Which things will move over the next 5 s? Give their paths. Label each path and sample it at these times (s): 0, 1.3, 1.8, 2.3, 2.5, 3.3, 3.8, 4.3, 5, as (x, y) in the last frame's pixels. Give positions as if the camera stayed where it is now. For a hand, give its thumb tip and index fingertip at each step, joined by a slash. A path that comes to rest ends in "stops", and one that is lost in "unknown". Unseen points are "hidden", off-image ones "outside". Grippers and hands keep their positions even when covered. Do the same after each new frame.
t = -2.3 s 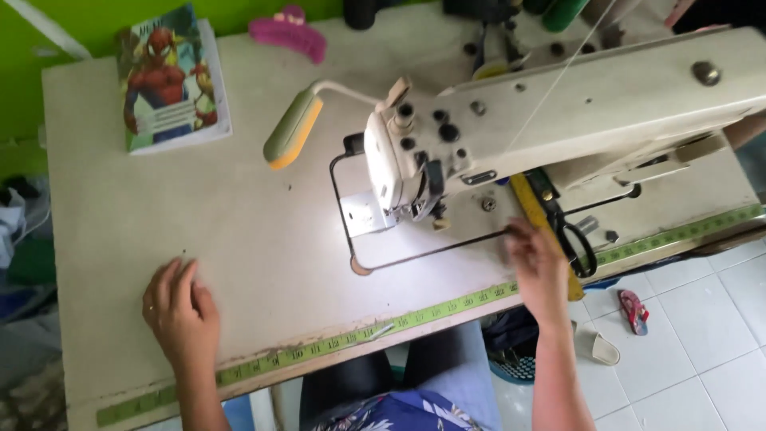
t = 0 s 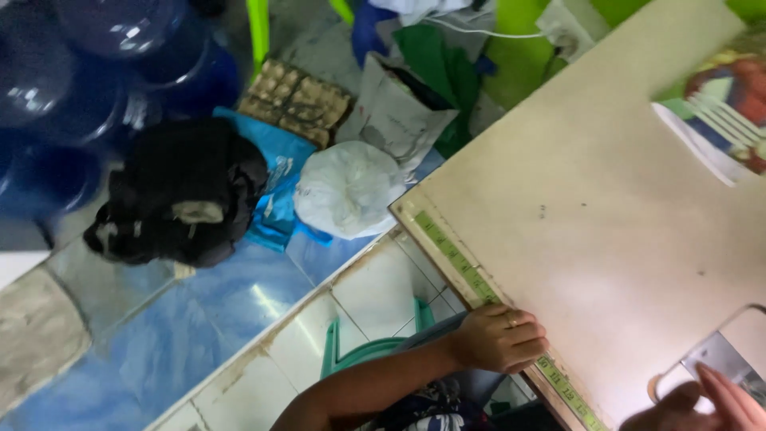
left hand: (547, 343)/(539, 345) (673, 398)/(707, 412) (680, 400)/(699, 412) (685, 404)/(704, 416) (684, 411)/(708, 424) (700, 429)/outside outside outside outside
right hand: (698, 374)/(712, 376) outside outside outside outside outside outside outside outside

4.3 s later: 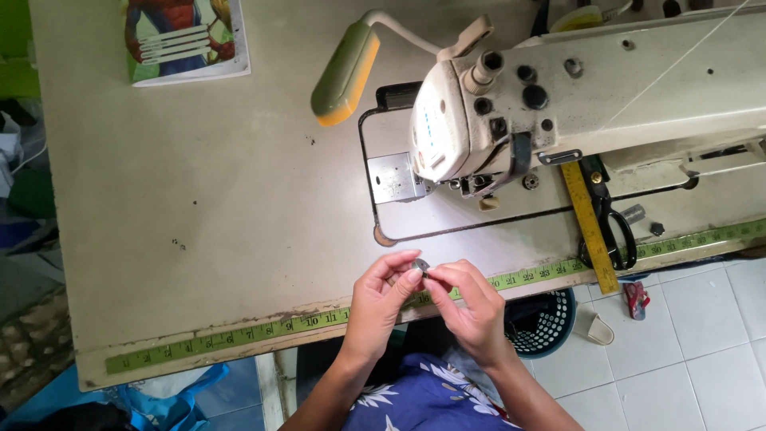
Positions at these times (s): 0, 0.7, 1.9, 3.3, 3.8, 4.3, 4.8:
small round metal bobbin: (419, 266) (422, 288) (419, 272) (406, 271) (407, 268) (435, 250) (461, 231)
metal bobbin case: (529, 181) (529, 181) (508, 198) (442, 259) hidden hidden hidden
left hand: (418, 274)/(418, 252) (421, 296)/(427, 281) (418, 280)/(422, 264) (406, 280)/(410, 264) (407, 275)/(409, 258) (440, 258)/(441, 246) (394, 258)/(399, 243)
right hand: (426, 284)/(428, 271) (435, 275)/(431, 272) (502, 205)/(511, 194) (437, 269)/(438, 254) (431, 269)/(424, 272) (467, 249)/(464, 249) (477, 231)/(480, 229)

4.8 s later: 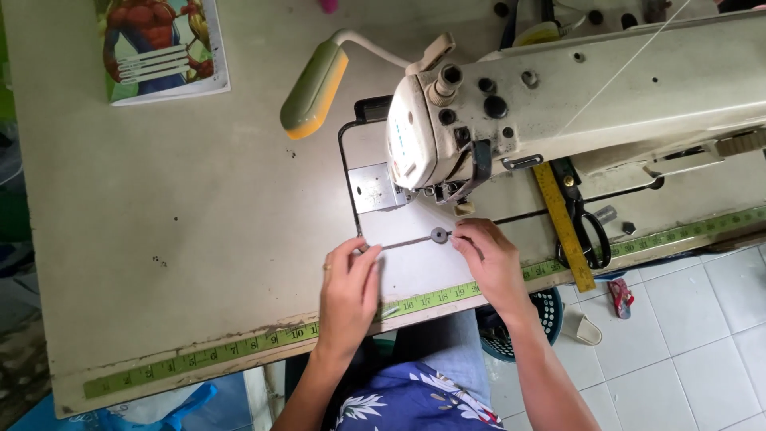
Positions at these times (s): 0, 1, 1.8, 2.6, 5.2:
metal bobbin case: hidden (668, 198) (626, 176) stops
small black knob: (628, 227) (628, 227) (630, 234) (746, 62) hidden
left hand: (375, 264)/(379, 250) (365, 283)/(374, 269) (365, 283)/(375, 267) (363, 280)/(373, 266) (350, 280)/(357, 269)
right hand: (455, 235)/(457, 232) (651, 192)/(658, 180) (622, 234)/(634, 231) outside (350, 389)/(349, 385)

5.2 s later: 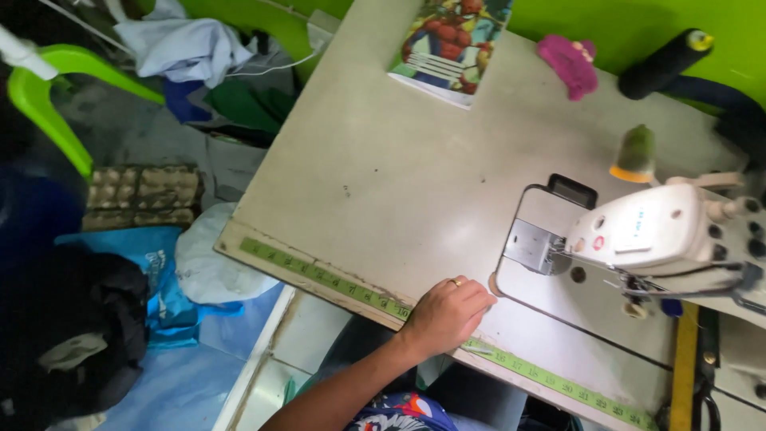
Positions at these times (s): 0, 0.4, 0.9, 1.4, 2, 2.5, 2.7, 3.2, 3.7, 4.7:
folded black garment with olive lining: (54, 305) (54, 305) (54, 305) (54, 305) (54, 305) (54, 305) (54, 305) (54, 305) (54, 305) (12, 306)
left hand: (483, 306)/(497, 302) (485, 310)/(492, 300) (505, 331)/(508, 278) (511, 328)/(511, 274) (503, 321)/(506, 285) (463, 325)/(473, 320) (362, 379)/(369, 362) (285, 318)/(283, 308) (271, 356)/(273, 354) (69, 341)/(66, 353)
right hand: (366, 399)/(365, 394) (418, 415)/(414, 412) unknown

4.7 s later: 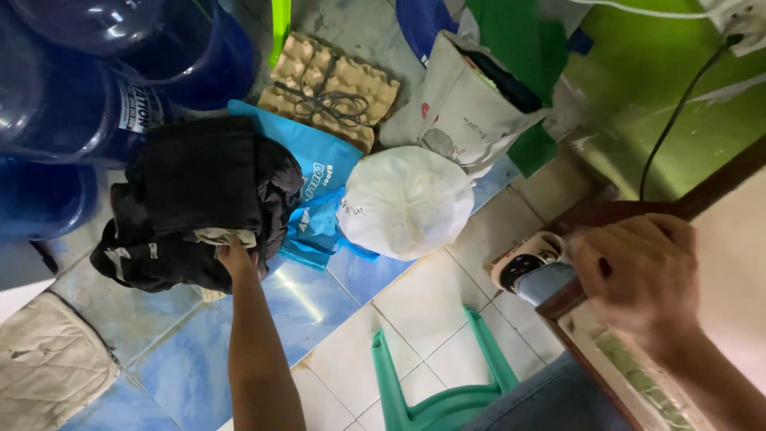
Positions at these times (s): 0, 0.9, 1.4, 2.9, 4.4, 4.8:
black quilted jacket: (186, 255) (186, 255) (186, 255) (202, 219) outside outside
folded black garment with olive lining: (195, 180) (197, 169) (190, 164) (346, 151) hidden hidden
left hand: (234, 236)/(223, 241) (221, 205)/(235, 232) (215, 204)/(224, 205) (188, 175)/(204, 171) outside outside
right hand: (581, 244)/(582, 254) (577, 239)/(577, 253) (580, 248)/(578, 259) (579, 240)/(577, 251) outside outside

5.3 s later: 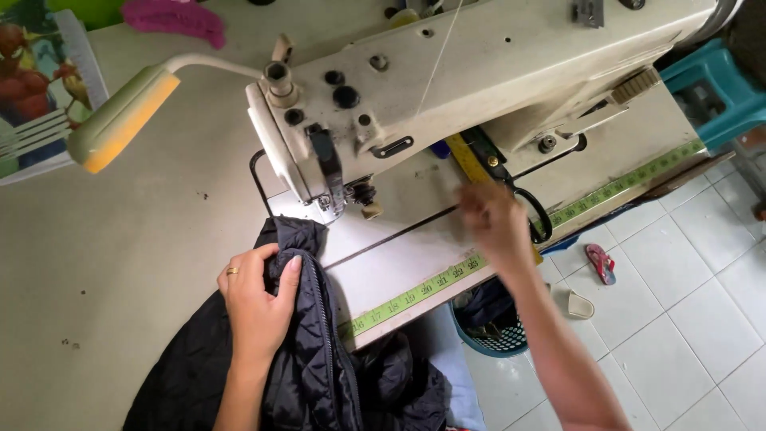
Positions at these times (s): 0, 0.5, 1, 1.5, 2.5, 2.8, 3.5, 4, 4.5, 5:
small metal seam guide: (589, 12) (589, 12) hidden hidden (337, 316) (348, 295) (362, 259) (356, 255) (359, 248) (375, 269)
black quilted jacket: (281, 347) (301, 336) (293, 362) (270, 371) (278, 381) (285, 382) (292, 375) (294, 374) (280, 371) (270, 401)
left hand: (299, 262)/(279, 251) (295, 259)/(279, 252) (298, 257)/(283, 246) (249, 270)/(262, 256) (263, 297)/(272, 288) (262, 308)/(255, 302) (262, 324)/(280, 308) (261, 342)/(278, 298) (242, 369)/(253, 339) (241, 318)/(265, 309)
right hand: (461, 210)/(453, 201) (464, 179)/(473, 159) (606, 34)/(586, 29) (508, 197)/(497, 210) (328, 326)/(325, 328) (336, 308)/(337, 316) (347, 269)/(353, 284) (346, 269)/(345, 278) (346, 263)/(346, 270) (360, 287)/(360, 293)

